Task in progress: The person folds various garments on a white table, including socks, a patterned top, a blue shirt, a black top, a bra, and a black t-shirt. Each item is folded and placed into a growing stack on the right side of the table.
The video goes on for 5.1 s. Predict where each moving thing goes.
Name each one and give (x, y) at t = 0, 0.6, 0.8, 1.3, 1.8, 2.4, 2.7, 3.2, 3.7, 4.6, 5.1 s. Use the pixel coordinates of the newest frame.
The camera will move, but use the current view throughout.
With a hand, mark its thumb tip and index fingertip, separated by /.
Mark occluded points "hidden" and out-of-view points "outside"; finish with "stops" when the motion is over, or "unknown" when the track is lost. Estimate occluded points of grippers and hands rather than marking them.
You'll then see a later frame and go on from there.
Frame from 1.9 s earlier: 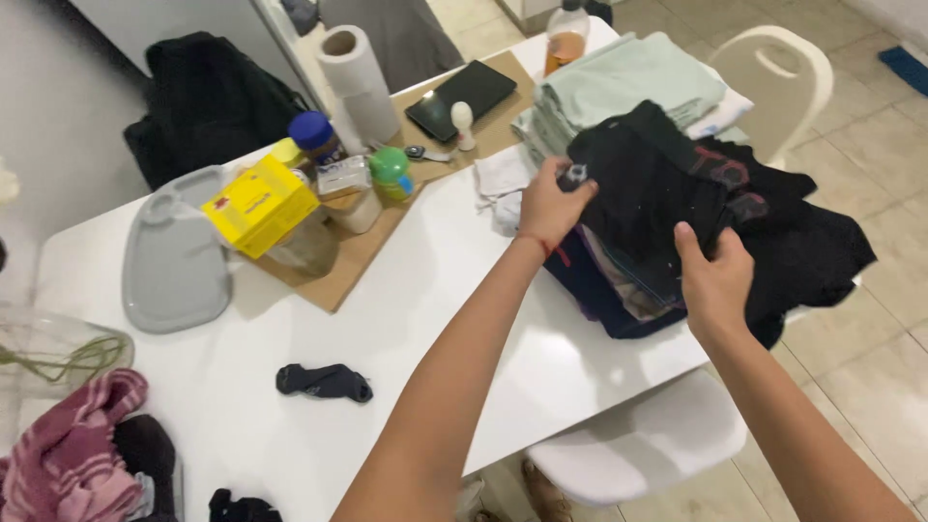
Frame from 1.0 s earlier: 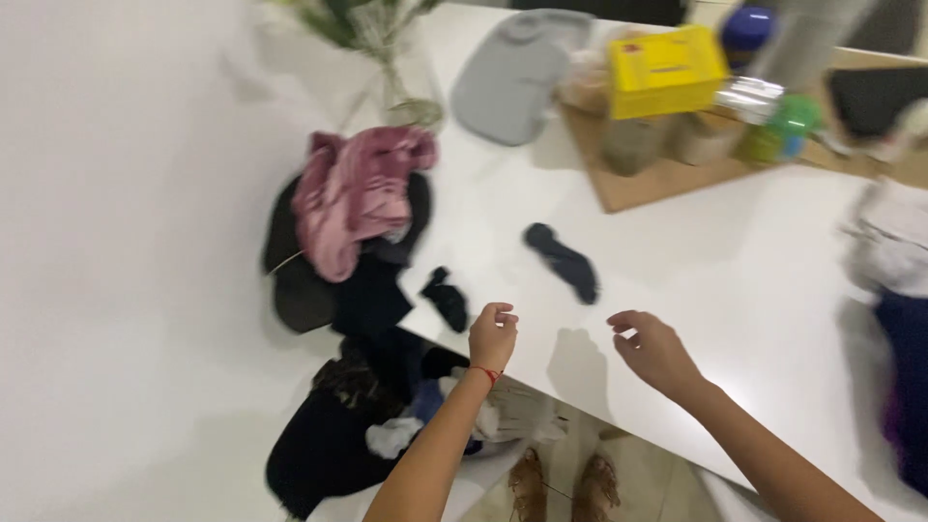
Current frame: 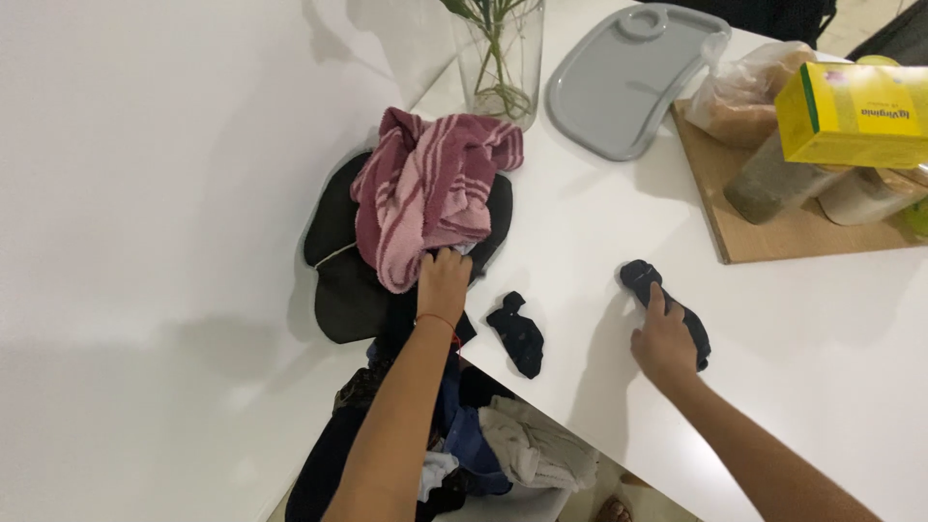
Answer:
dark grey sock: (664, 307) (714, 296) (695, 336) (750, 417) (813, 474) (820, 495) (840, 497) outside outside hidden hidden
dark grey sock: (473, 261) (579, 295) (667, 395) (788, 468) (812, 478) (816, 491) (841, 498) outside outside hidden hidden
left hand: (462, 268)/(464, 267) (556, 244)/(554, 259) (661, 299)/(657, 319) (734, 390)/(718, 344) (800, 461)/(800, 388) (802, 473)/(789, 422) (771, 441)/(778, 423) outside outside/(923, 454) (616, 518)/(622, 499) (623, 515)/(627, 498)
right hand: (643, 336)/(659, 290) (744, 300)/(731, 289) (719, 329)/(709, 312) (853, 494)/(785, 470) (874, 493)/(839, 476) (857, 497)/(843, 473) outside/(927, 512) outside outside outside (623, 505)/(624, 493)

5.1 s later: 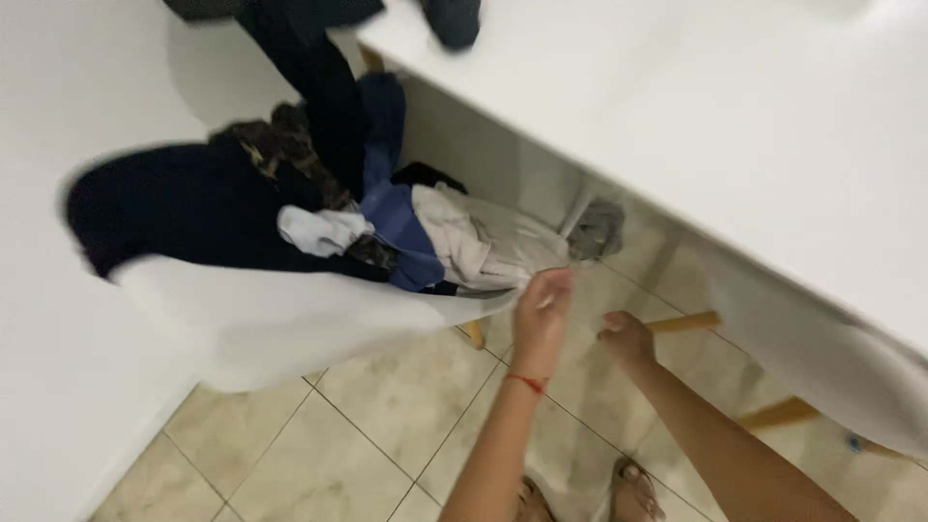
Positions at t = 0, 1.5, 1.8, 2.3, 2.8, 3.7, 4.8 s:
taupe bra: (596, 229) (659, 418) (923, 456) hidden hidden hidden hidden
left hand: (566, 291)/(570, 268) (635, 357)/(649, 337) (658, 326)/(644, 300) unknown
right hand: (602, 330)/(604, 318) (668, 365)/(667, 360) (823, 312)/(797, 319) unknown

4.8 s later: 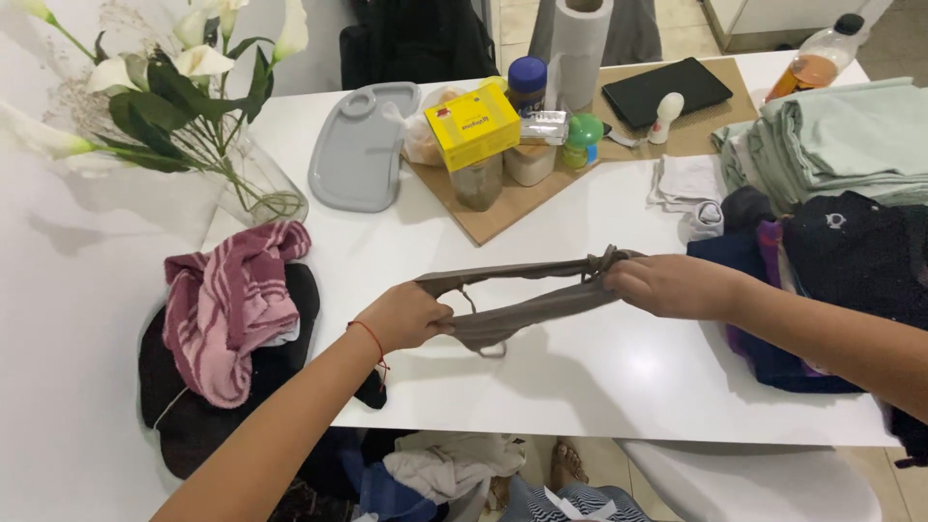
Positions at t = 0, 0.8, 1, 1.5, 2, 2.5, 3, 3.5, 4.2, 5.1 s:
taupe bra: (525, 307) (540, 319) (547, 316) (532, 297) (562, 304) (584, 275) (569, 285) (557, 298) (558, 341) (518, 326)
left hand: (440, 327)/(440, 319) (464, 348)/(440, 328) (457, 337)/(438, 334) (431, 296)/(423, 299) (437, 298)/(423, 303) (435, 284)/(426, 284) (430, 263)/(420, 261) (420, 271)/(422, 278) (422, 285)/(435, 284) (414, 286)/(416, 282)
right hand: (619, 290)/(612, 282) (662, 332)/(643, 303) (629, 283)/(616, 259) (637, 269)/(618, 263) (650, 279)/(659, 272) (691, 190)/(671, 242) (650, 242)/(698, 252) (653, 290)/(659, 284) (610, 311)/(629, 349) (620, 322)/(611, 319)

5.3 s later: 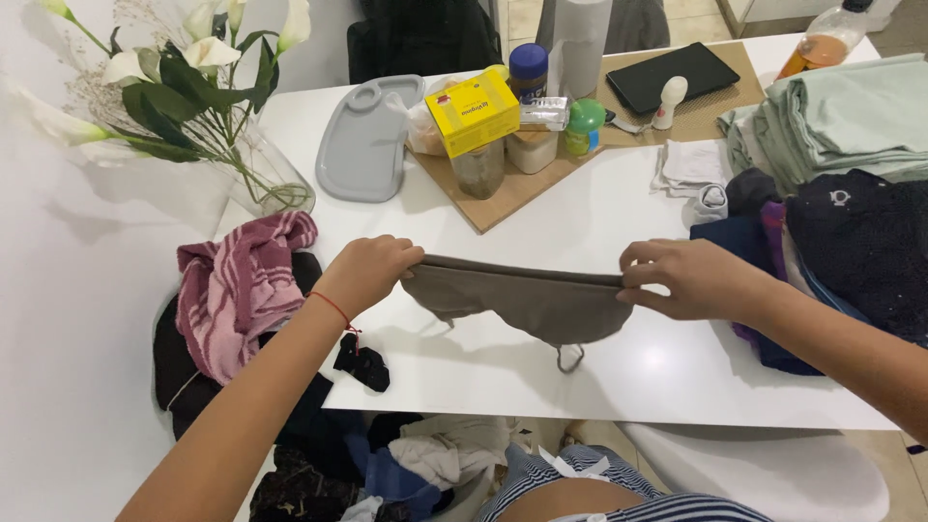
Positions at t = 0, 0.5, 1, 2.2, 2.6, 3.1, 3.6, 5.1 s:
taupe bra: (519, 297) (561, 271) (606, 251) (863, 240) (860, 263) stops
left hand: (407, 273)/(411, 263) (454, 270)/(443, 278) (596, 211)/(609, 236) (726, 245)/(736, 259) (589, 246)/(604, 253) (404, 344)/(410, 335) (343, 483)/(331, 498) (373, 392)/(374, 389)
right hand: (627, 295)/(629, 287) (648, 229)/(651, 212) (581, 268)/(596, 224) (819, 227)/(879, 209) (679, 242)/(711, 214) (416, 356)/(416, 353) (365, 439)/(362, 445) (407, 337)/(400, 317)

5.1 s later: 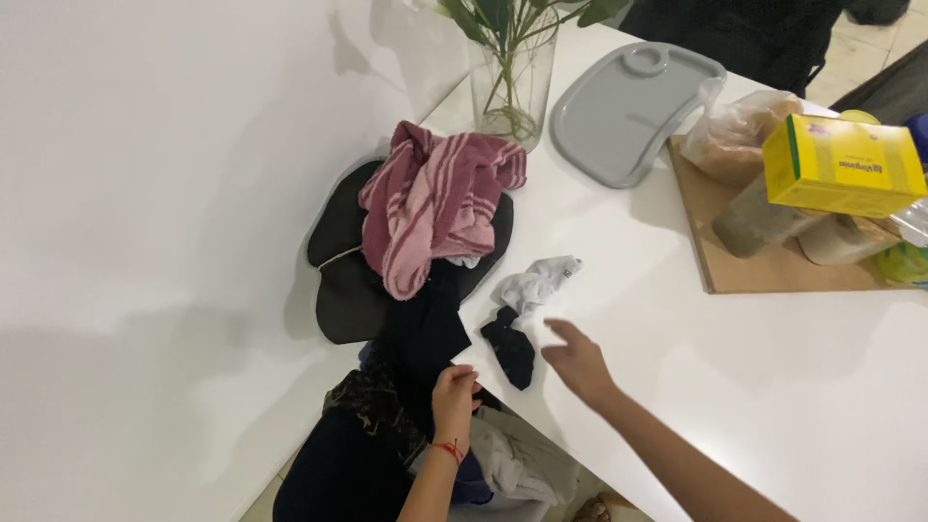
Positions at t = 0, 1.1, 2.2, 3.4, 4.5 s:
white sock: (535, 284) (498, 274) (688, 370) (825, 450) outside
white sock: (465, 261) (522, 247) (692, 371) (828, 452) outside
left hand: (473, 373)/(475, 370) (484, 300)/(476, 292) (676, 393)/(674, 344) (810, 398)/(789, 401) (789, 442)/(785, 435)
right hand: (546, 352)/(546, 323) (519, 242)/(523, 244) (700, 393)/(695, 357) (849, 468)/(820, 430) outside

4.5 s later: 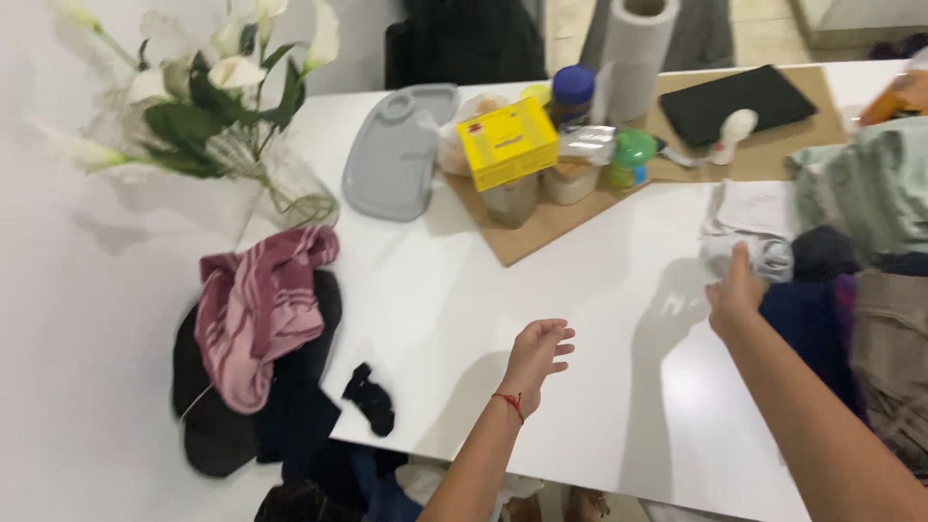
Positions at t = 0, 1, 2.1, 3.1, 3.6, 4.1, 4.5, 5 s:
white sock: (729, 258) hidden (697, 242) stops
black sock: (370, 400) (364, 375) (479, 321) (563, 325) (547, 337) (568, 338) (629, 297) (713, 272)
black sock: hidden (311, 355) (459, 324) (563, 322) (547, 335) (568, 336) (628, 296) (713, 272)
left hand: (562, 332)/(566, 327) (317, 360)/(295, 361) (427, 309)/(446, 314) (531, 305)/(542, 314) (527, 306)/(533, 318) (554, 298)/(556, 307) (602, 313)/(615, 296) (560, 324)/(571, 314)
right hand: (743, 242)/(746, 266) (391, 399)/(365, 368) (503, 320)/(498, 295) (561, 328)/(571, 309) (550, 358)/(551, 333) (584, 370)/(580, 329) (638, 303)/(649, 295) (678, 306)/(699, 291)

